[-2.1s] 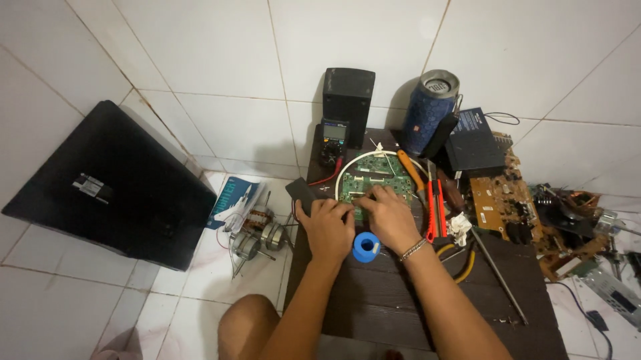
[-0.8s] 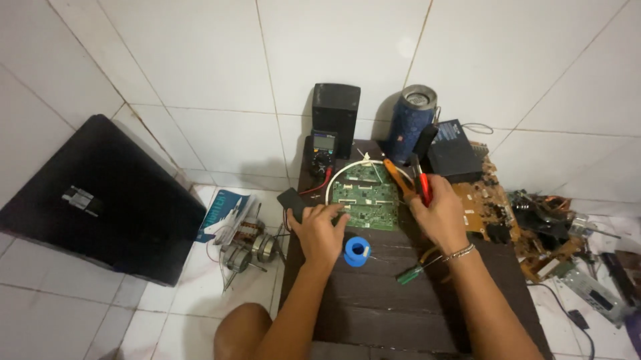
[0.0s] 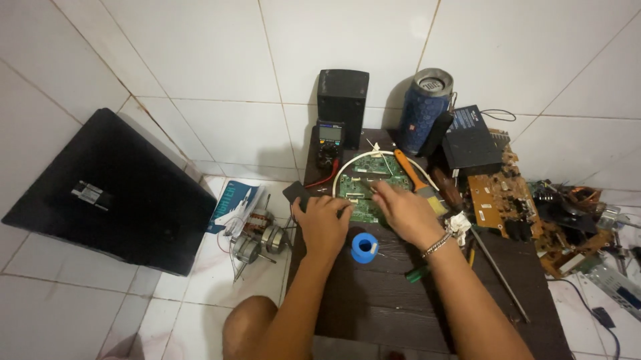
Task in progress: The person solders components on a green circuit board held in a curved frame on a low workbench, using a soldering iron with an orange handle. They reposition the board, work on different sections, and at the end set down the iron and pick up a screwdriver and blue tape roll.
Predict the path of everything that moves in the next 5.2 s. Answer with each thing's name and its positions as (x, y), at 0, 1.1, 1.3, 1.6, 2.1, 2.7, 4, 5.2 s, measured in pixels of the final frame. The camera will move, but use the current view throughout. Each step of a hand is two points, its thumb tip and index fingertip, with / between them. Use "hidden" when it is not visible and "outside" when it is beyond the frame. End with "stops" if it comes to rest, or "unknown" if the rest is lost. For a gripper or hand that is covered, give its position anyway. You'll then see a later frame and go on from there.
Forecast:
right hand: (374, 199)/(378, 194) (371, 215)/(365, 208) stops

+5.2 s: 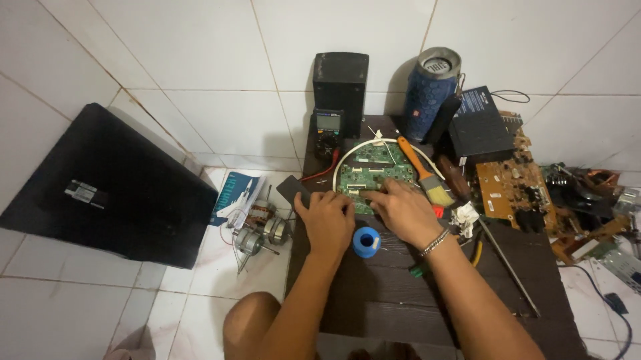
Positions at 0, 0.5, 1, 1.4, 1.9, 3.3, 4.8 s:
left hand: (351, 203)/(350, 205) (351, 204)/(350, 206) (352, 204)/(351, 205) (352, 203)/(351, 204) (352, 204)/(350, 205) (351, 203)/(349, 204) (351, 200)/(336, 198)
right hand: (372, 206)/(366, 199) (372, 207)/(363, 200) (371, 207)/(364, 200) (372, 205)/(365, 199) (372, 206)/(366, 200) (370, 207)/(365, 200) outside

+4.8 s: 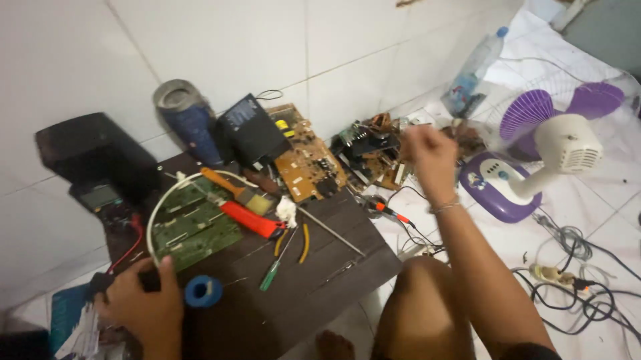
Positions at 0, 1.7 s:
flat black rectangular block: (112, 284) (140, 321)
blue solder wire spool: (202, 291) (95, 308)
soldering iron with orange handle: (389, 211) (345, 66)
left hand: (166, 260)/(151, 266) (80, 306)/(80, 302)
right hand: (405, 138)/(398, 143) (402, 122)/(397, 119)

